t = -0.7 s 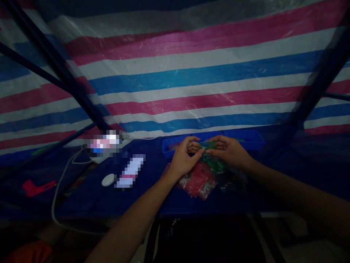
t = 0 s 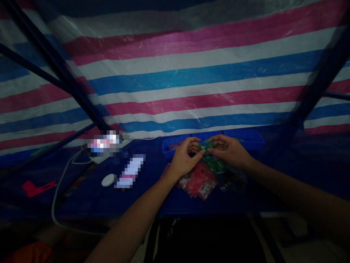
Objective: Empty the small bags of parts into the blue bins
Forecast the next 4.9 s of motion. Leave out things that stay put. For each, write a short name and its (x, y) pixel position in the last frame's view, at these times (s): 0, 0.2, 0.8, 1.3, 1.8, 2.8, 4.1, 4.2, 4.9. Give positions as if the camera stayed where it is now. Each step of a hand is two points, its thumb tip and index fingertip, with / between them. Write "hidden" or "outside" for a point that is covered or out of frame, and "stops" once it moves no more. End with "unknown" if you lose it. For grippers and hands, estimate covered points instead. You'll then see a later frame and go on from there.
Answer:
small green plastic bag of parts: (206, 146) (207, 146) (207, 147) (211, 149) (206, 146) (206, 146) (236, 126) (239, 128) hidden
left hand: (206, 153)/(202, 142) (206, 153)/(202, 143) (205, 153)/(203, 145) (207, 155)/(207, 146) (204, 150)/(201, 141) (205, 151)/(203, 140) (207, 157)/(208, 150) (208, 160)/(210, 153) (206, 160)/(208, 154)
right hand: (209, 152)/(209, 143) (209, 152)/(209, 143) (208, 154)/(207, 146) (208, 158)/(207, 148) (209, 150)/(210, 143) (209, 150)/(208, 146) (235, 130)/(232, 114) (238, 131)/(232, 121) (219, 160)/(214, 155)

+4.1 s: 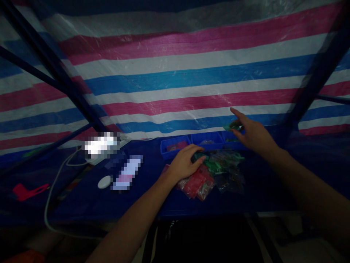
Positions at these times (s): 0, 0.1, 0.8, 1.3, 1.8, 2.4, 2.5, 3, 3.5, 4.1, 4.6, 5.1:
small green plastic bag of parts: (234, 127) (237, 129) hidden hidden hidden (236, 141) stops
small clear plastic bag of parts: hidden hidden (219, 155) (214, 151) (208, 152) (207, 151) (207, 150) (209, 149) (210, 150) (207, 150) (204, 150) (204, 151)
left hand: (205, 158)/(206, 151) (207, 161)/(208, 154) (205, 161)/(206, 155) (207, 160)/(208, 150) (206, 156)/(208, 154) (205, 154)/(205, 152) (204, 153)/(205, 152) (205, 154)/(206, 154) (206, 154)/(207, 155) (207, 154)/(209, 146) (203, 154)/(203, 140) (200, 149)/(206, 145)
right hand: (233, 131)/(229, 115) (235, 132)/(230, 122) (218, 160)/(213, 156) (217, 153)/(211, 151) (214, 151)/(210, 146) (209, 156)/(207, 148) (209, 154)/(208, 148) (209, 155)/(209, 147) (209, 154)/(209, 147) (208, 154)/(206, 146) (207, 152)/(205, 142) (209, 152)/(206, 151)

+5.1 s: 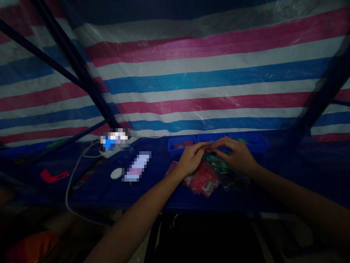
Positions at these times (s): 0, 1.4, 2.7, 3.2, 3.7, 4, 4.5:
small clear plastic bag of parts: (210, 149) (235, 133) (212, 146) (213, 148) (213, 147) (214, 147) (215, 149)
left hand: (206, 148)/(213, 144) (213, 159)/(212, 155) (207, 151)/(209, 149) (212, 152)/(212, 152) (209, 152)/(209, 151) (211, 152)/(211, 152) (212, 156)/(213, 157)
right hand: (215, 151)/(212, 150) (233, 132)/(230, 129) (219, 144)/(217, 142) (215, 146)/(215, 143) (213, 150)/(212, 143) (213, 154)/(210, 142) (216, 157)/(210, 145)

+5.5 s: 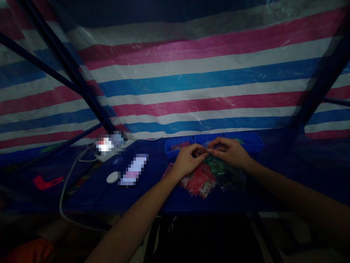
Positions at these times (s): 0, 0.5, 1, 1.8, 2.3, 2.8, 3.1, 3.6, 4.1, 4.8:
small clear plastic bag of parts: (209, 149) (207, 149) (205, 149) (206, 147) (205, 143) (206, 142) (213, 141) (209, 146) (207, 147) (207, 147)
left hand: (209, 155)/(207, 152) (205, 150)/(204, 145) (204, 150)/(204, 147) (205, 152)/(204, 142) (205, 149)/(206, 146) (203, 149)/(206, 146) (205, 154)/(208, 153) (206, 155)/(208, 153) (206, 152)/(204, 145) (207, 153)/(203, 144)
right hand: (210, 151)/(209, 147) (211, 148)/(211, 146) (207, 159)/(206, 155) (210, 149)/(211, 143) (210, 153)/(208, 148) (215, 145)/(209, 139) (217, 144)/(213, 136) (214, 146)/(212, 142) (211, 148)/(210, 145) (212, 148)/(209, 144)

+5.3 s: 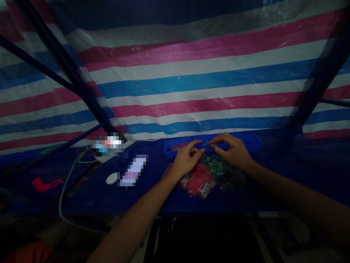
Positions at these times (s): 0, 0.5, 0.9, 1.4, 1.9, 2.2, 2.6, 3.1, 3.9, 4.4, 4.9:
small red plastic bag of parts: (199, 176) (199, 176) (199, 176) (199, 176) (197, 172) (197, 170) (197, 171) (196, 161) (204, 152) (204, 148) (204, 147)
left hand: (205, 152)/(204, 141) (203, 152)/(202, 149) (203, 152)/(205, 150) (198, 145)/(200, 145) (198, 146)/(200, 145) (198, 146)/(200, 146) (199, 146)/(201, 148) (197, 143)/(202, 147) (201, 147)/(204, 150) (202, 147)/(204, 148) (205, 151)/(206, 144)
right hand: (213, 147)/(211, 144) (210, 152)/(205, 148) (212, 146)/(207, 139) (208, 162)/(203, 156) (204, 185)/(196, 182) (204, 173)/(199, 175) (206, 184)/(198, 178) (207, 157)/(204, 159) (210, 147)/(211, 143) (209, 150)/(209, 147) (210, 148)/(210, 146)

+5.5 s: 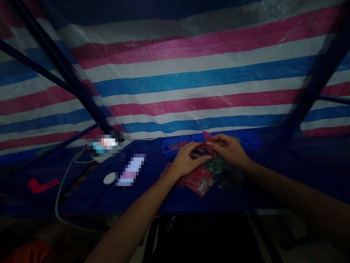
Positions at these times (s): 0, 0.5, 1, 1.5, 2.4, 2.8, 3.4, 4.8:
small red plastic bag of parts: (207, 145) (204, 142) (207, 143) (198, 150) (201, 145) (177, 137) (180, 143) (181, 143)
left hand: (207, 156)/(206, 145) (200, 147)/(199, 142) (201, 148)/(197, 137) (202, 149)/(203, 147) (201, 150)/(202, 143) (176, 141)/(177, 137) (180, 145)/(183, 144) (188, 150)/(189, 144)
right hand: (209, 144)/(209, 144) (212, 140)/(214, 130) (211, 141)/(213, 138) (206, 156)/(203, 150) (208, 144)/(208, 135) (208, 143)/(207, 136) (207, 146)/(205, 139) (209, 155)/(206, 151)

